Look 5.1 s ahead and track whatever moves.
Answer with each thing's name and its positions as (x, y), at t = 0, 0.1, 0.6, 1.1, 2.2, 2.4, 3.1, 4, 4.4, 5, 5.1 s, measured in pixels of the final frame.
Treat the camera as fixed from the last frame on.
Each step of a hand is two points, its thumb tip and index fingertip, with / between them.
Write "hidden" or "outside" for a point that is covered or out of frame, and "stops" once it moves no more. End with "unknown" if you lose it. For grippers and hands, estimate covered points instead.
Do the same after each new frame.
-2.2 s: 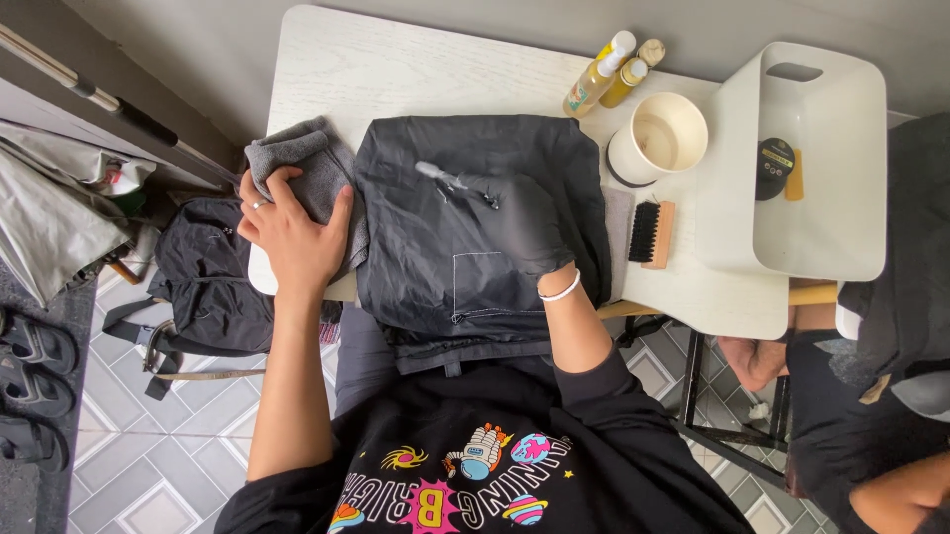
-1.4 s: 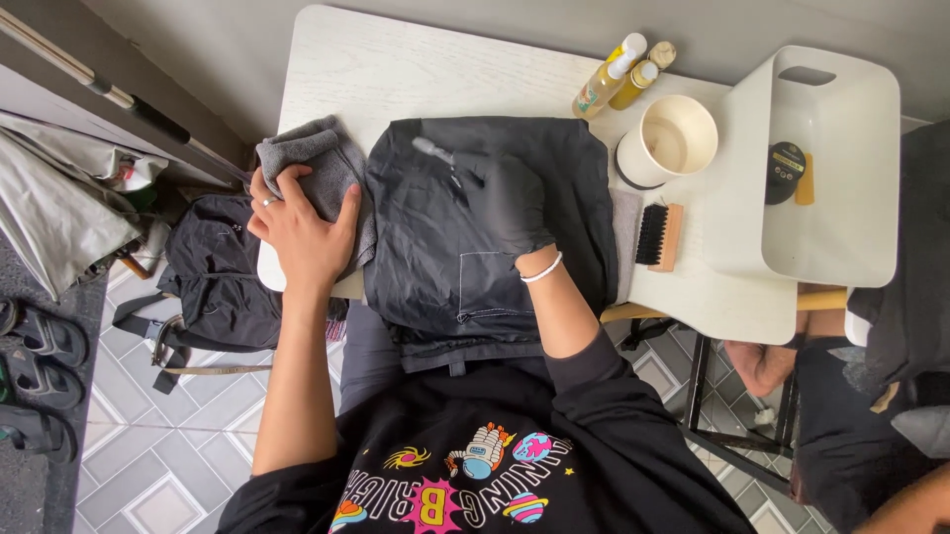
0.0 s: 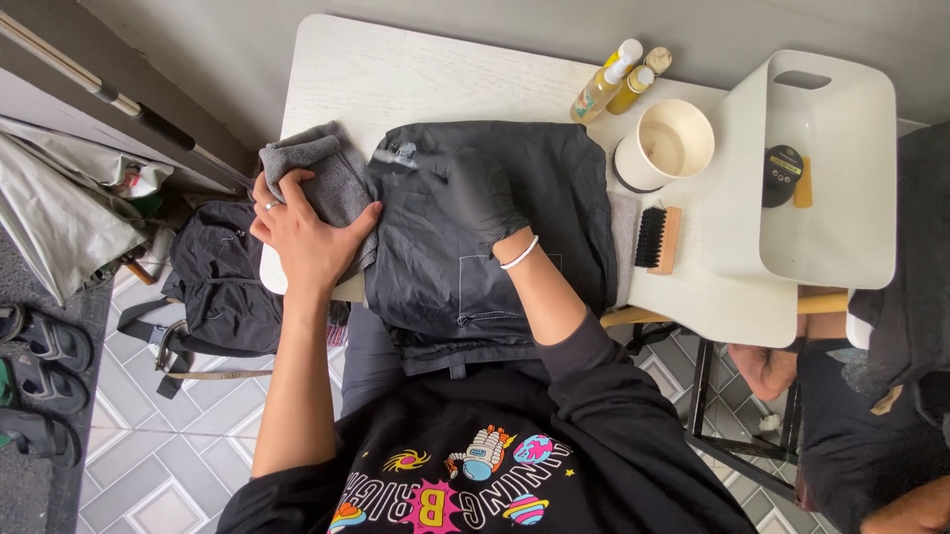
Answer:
toothbrush: (413, 163) (416, 158) (427, 176) (451, 186) (487, 231) (513, 222) (483, 243) (408, 185) (516, 143) (534, 142) (527, 147)
gray cloth: (322, 184) (320, 182) (320, 185) (317, 185) (320, 183) (320, 182) (317, 187) (317, 191) (304, 203) (457, 200) (454, 201)
left hand: (381, 209)/(308, 178) (380, 209)/(308, 179) (379, 209)/(309, 178) (377, 208)/(308, 180) (377, 208)/(309, 180) (378, 209)/(308, 180) (369, 207)/(308, 181) (330, 189)/(295, 175) (299, 194)/(283, 188) (489, 238)/(502, 190) (478, 233)/(489, 186)
right hand: (414, 171)/(430, 182) (410, 172)/(426, 184) (431, 180)/(434, 180) (457, 209)/(451, 204) (498, 240)/(491, 227) (517, 242)/(511, 228) (497, 253)/(491, 238) (421, 194)/(413, 186) (521, 165)/(522, 151) (536, 174)/(544, 143) (532, 181)/(537, 150)

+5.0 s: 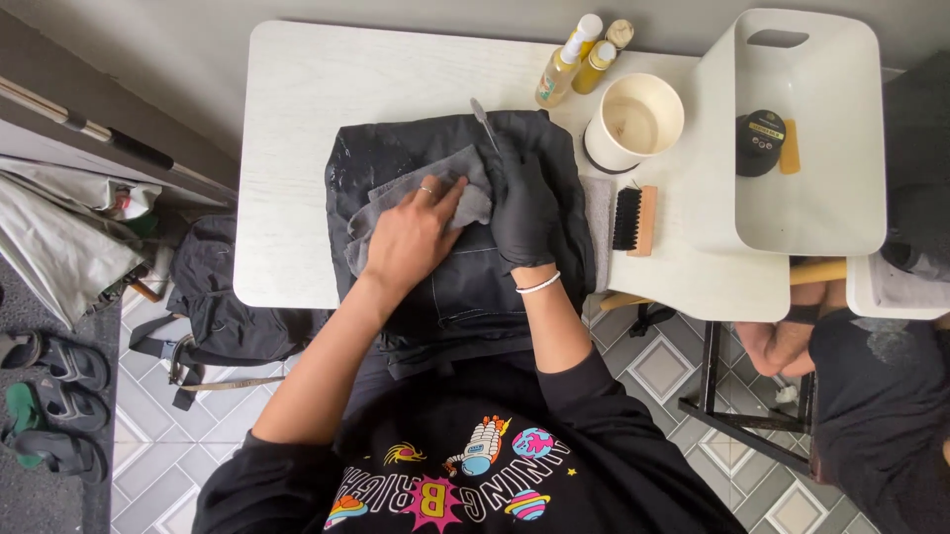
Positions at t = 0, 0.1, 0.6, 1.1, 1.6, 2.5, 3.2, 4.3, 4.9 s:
toothbrush: (490, 135) (486, 140) (484, 137) (484, 136) (640, 139) (506, 176) (482, 166) (452, 166) (500, 124)
gray cloth: (419, 202) (415, 203) (333, 149) (294, 162) (354, 210) stops
left hand: (455, 237)/(463, 187) (444, 233)/(450, 185) (344, 170)/(330, 137) (307, 185)/(292, 171) (386, 225)/(373, 184) (386, 228)/(370, 186) (386, 229)/(370, 189) (390, 231)/(372, 188) (393, 223)/(367, 204)
right hand: (495, 168)/(501, 136) (495, 175)/(497, 142) (497, 177)/(495, 143) (495, 172)/(497, 146) (648, 157)/(651, 142) (523, 203)/(520, 175) (473, 189)/(473, 165) (453, 177)/(451, 162) (513, 151)/(510, 126)

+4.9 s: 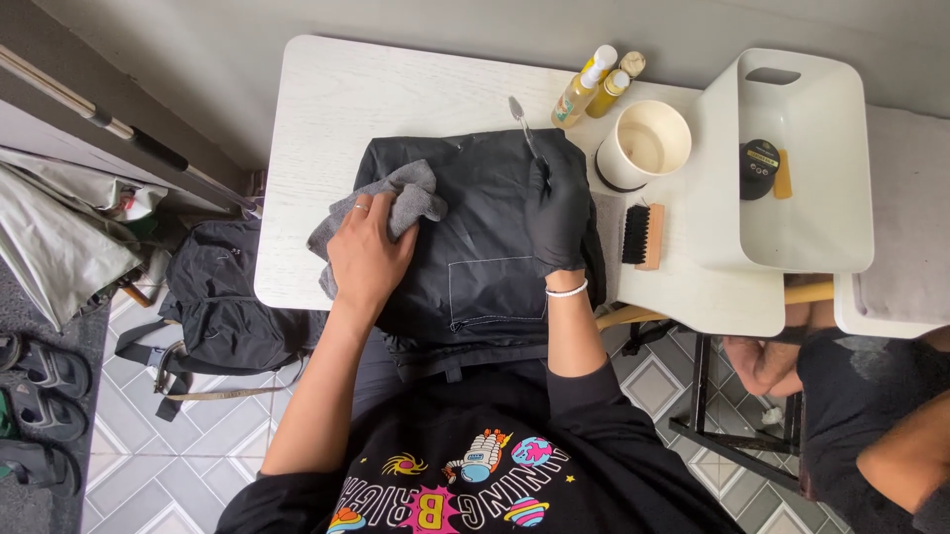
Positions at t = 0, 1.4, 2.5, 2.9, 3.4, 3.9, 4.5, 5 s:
toothbrush: (527, 135) (624, 155) (473, 238) (463, 251) (423, 262) (389, 242) (385, 229) (389, 257)
gray cloth: (380, 212) (290, 222) (309, 228) (310, 226) (306, 227) (296, 232) stops
left hand: (417, 225)/(394, 205) (271, 199)/(271, 208) (354, 230)/(270, 199) (344, 237)/(281, 204) (319, 228)/(278, 207) (302, 228)/(271, 210) stops
right hand: (537, 161)/(536, 137) (613, 180)/(622, 151) (499, 257)/(484, 237) (480, 273)/(467, 260) (449, 272)/(433, 263) (412, 248)/(417, 256) (409, 244)/(399, 244) (408, 250)/(415, 259)

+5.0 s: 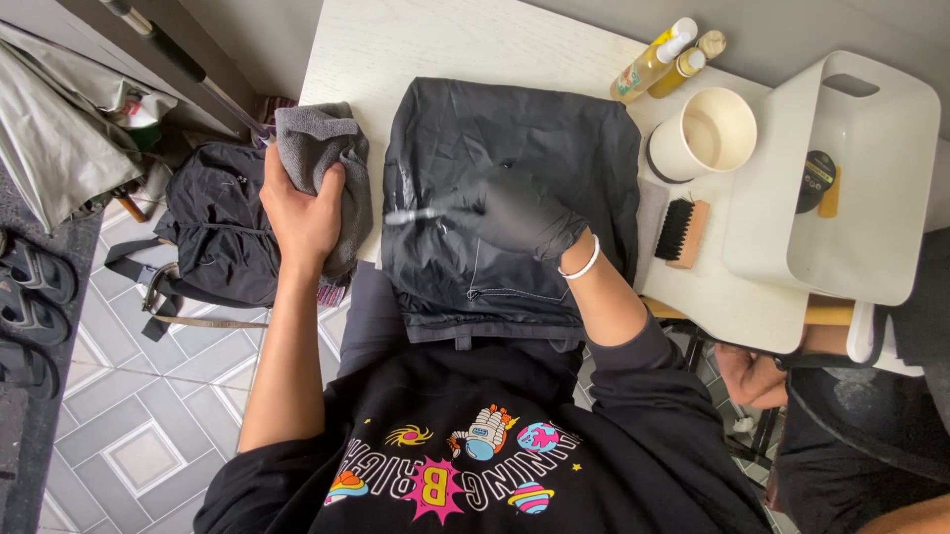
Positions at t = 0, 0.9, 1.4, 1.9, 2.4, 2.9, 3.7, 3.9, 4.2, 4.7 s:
toothbrush: (427, 214) (451, 218) (465, 205) (487, 187) (507, 199) (529, 171) (471, 176) (464, 182) (449, 177) (430, 161)
right hand: (449, 209)/(454, 219) (471, 216)/(461, 211) (483, 218)/(473, 208) (511, 202)/(496, 191) (528, 190)/(516, 182) (550, 182)/(540, 171) (495, 180)/(482, 167) (491, 182)/(480, 170) (468, 195)/(454, 183) (431, 184)/(435, 190)

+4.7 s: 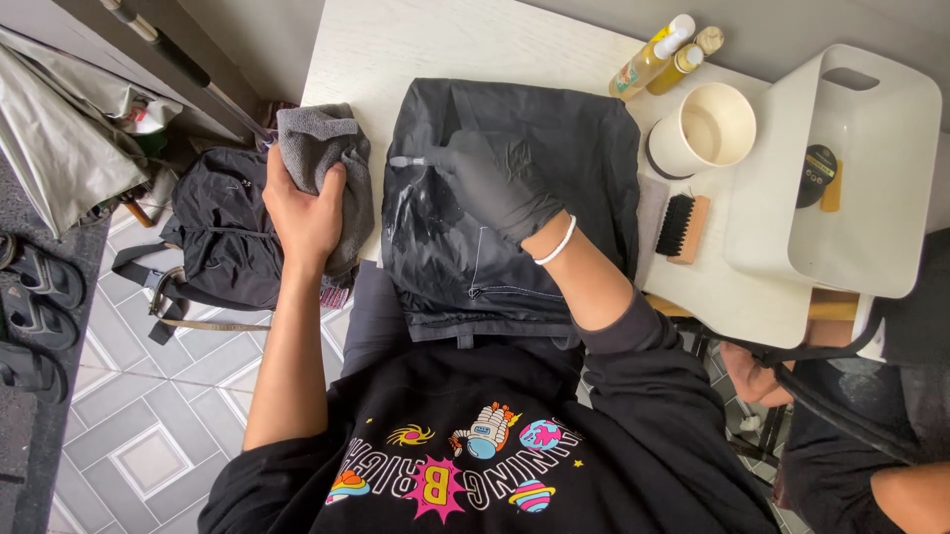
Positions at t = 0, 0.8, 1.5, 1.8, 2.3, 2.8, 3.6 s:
toothbrush: (427, 162) (430, 160) (559, 79) (549, 95) (537, 100) stops
gray cloth: (325, 166) (324, 166) (465, 152) (459, 180) (373, 127) (411, 190) (370, 190)
left hand: (333, 165)/(305, 144) (335, 165)/(305, 144) (464, 188)/(450, 138) (492, 201)/(498, 162) (379, 129)/(365, 98) (427, 213)/(432, 169) (388, 219)/(396, 174)
right hand: (429, 185)/(433, 191) (447, 159)/(442, 158) (566, 126)/(565, 106) (554, 133)/(561, 112) (544, 137)/(548, 113) stops

